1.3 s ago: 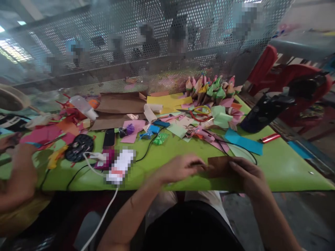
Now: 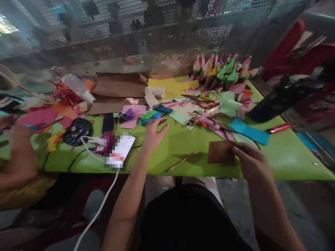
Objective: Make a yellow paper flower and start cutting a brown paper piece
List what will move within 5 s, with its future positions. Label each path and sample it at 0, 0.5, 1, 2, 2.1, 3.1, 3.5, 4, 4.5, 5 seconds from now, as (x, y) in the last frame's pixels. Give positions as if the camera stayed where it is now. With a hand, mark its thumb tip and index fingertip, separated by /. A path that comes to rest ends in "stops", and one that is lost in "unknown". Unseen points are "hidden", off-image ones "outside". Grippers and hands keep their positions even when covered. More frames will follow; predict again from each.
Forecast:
small brown paper piece: (221, 152) (184, 137) (177, 145) stops
yellow wooden pencil: (183, 161) (183, 161) (183, 161) (204, 136) (202, 133) (199, 134) (197, 133) (195, 138) (197, 144) (205, 143)
left hand: (168, 125)/(168, 120) (180, 138)/(187, 133) (165, 146)/(176, 143) (176, 152)/(181, 144) (176, 151)/(181, 144) (176, 152)/(180, 145) (171, 144)/(174, 138) (180, 141)/(183, 140) (181, 144)/(184, 146) (188, 147)/(189, 143)
right hand: (228, 146)/(230, 146) (197, 140)/(189, 137) (189, 161)/(182, 159) (198, 132)/(201, 135) (195, 130)/(198, 133) (190, 134)/(193, 136) (193, 132)/(193, 134) (212, 134)/(196, 133) (219, 134)/(210, 144) (203, 139)/(194, 143)

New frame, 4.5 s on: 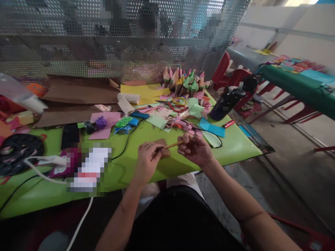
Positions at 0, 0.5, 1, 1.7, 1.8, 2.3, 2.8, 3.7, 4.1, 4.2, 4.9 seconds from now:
yellow wooden pencil: (177, 144) (181, 142) (173, 133) (172, 132) (172, 132) (175, 135) (177, 139) (173, 134) (173, 135) (174, 135) (176, 142)
left hand: (162, 148)/(165, 149) (169, 150)/(169, 146) (160, 159)/(163, 152) stops
right hand: (193, 133)/(187, 143) (181, 139)/(174, 144) (167, 136)/(170, 138) (168, 135)/(172, 138) (168, 136)/(172, 138) (171, 140)/(174, 141) (173, 146)/(176, 147) (166, 137)/(171, 138) (167, 138)/(173, 140) (168, 139)/(173, 140) (172, 148)/(175, 148)

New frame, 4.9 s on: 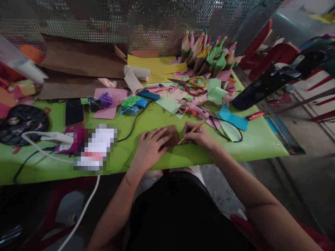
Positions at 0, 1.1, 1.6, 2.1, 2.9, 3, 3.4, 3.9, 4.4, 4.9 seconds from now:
yellow wooden pencil: (192, 131) (190, 123) (192, 131) (192, 125) (188, 124) (189, 124) (193, 135) (192, 128) (186, 124) (191, 133)
right hand: (183, 137)/(187, 137) (177, 124)/(182, 126) (181, 135)/(186, 135) (179, 127)/(185, 128) (175, 124)/(181, 126) (176, 126)/(182, 127) (180, 137)/(186, 139) (180, 128)/(186, 130) (173, 124)/(179, 126) (177, 135)/(183, 137)

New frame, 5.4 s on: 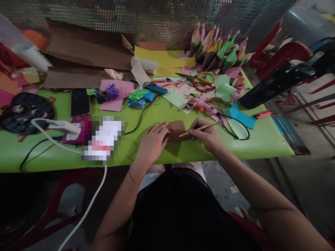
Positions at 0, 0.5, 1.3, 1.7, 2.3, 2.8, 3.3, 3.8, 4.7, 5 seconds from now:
yellow wooden pencil: (199, 129) (193, 119) (198, 130) (191, 120) (193, 128) (196, 127) (188, 120) (190, 127) (191, 120) (187, 119)
left hand: (166, 137)/(170, 133) (165, 138)/(169, 136) (165, 138)/(168, 135) (165, 138)/(168, 135) (164, 139)/(169, 135) (165, 138)/(169, 135) (165, 139)/(168, 135) (164, 136)/(167, 134) (158, 139)/(167, 135) (160, 138)/(167, 135)
right hand: (186, 130)/(192, 132) (179, 119)/(184, 122) (183, 132)/(189, 134) (177, 120)/(182, 122) (180, 129)/(185, 130) (182, 127)/(187, 129) (176, 120)/(180, 122) (178, 128)/(183, 130) (175, 121)/(182, 123) (174, 119)/(179, 121)

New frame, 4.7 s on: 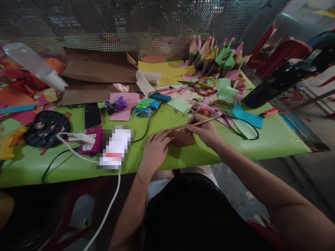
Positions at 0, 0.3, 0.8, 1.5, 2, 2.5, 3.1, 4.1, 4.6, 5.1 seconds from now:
yellow wooden pencil: (198, 123) (194, 123) (194, 127) (193, 124) (192, 124) (199, 137) (204, 131) (204, 132) (195, 124) (190, 123)
right hand: (182, 125)/(188, 127) (180, 124)/(186, 126) (181, 130)/(187, 131) (180, 125)/(185, 127) (180, 125)/(184, 128) (184, 140)/(191, 142) (192, 130)/(197, 130) (192, 130)/(192, 131) (183, 126)/(185, 125) (178, 125)/(183, 127)

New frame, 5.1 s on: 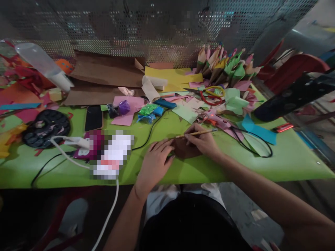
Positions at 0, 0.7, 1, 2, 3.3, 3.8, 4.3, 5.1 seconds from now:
yellow wooden pencil: (196, 134) (200, 142) (200, 137) (200, 145) (203, 139) (136, 176) (158, 149) (197, 141)
left hand: (171, 155)/(176, 150) (170, 155)/(177, 150) (170, 155)/(175, 151) (169, 157)/(175, 151) (181, 170)/(185, 157) unknown
right hand: (183, 135)/(188, 137) (188, 149)/(192, 148) (186, 140)/(191, 141) (185, 150)/(189, 150) (180, 140)/(179, 144) (142, 168)/(134, 178) (149, 152)/(142, 157) (183, 140)/(187, 142)

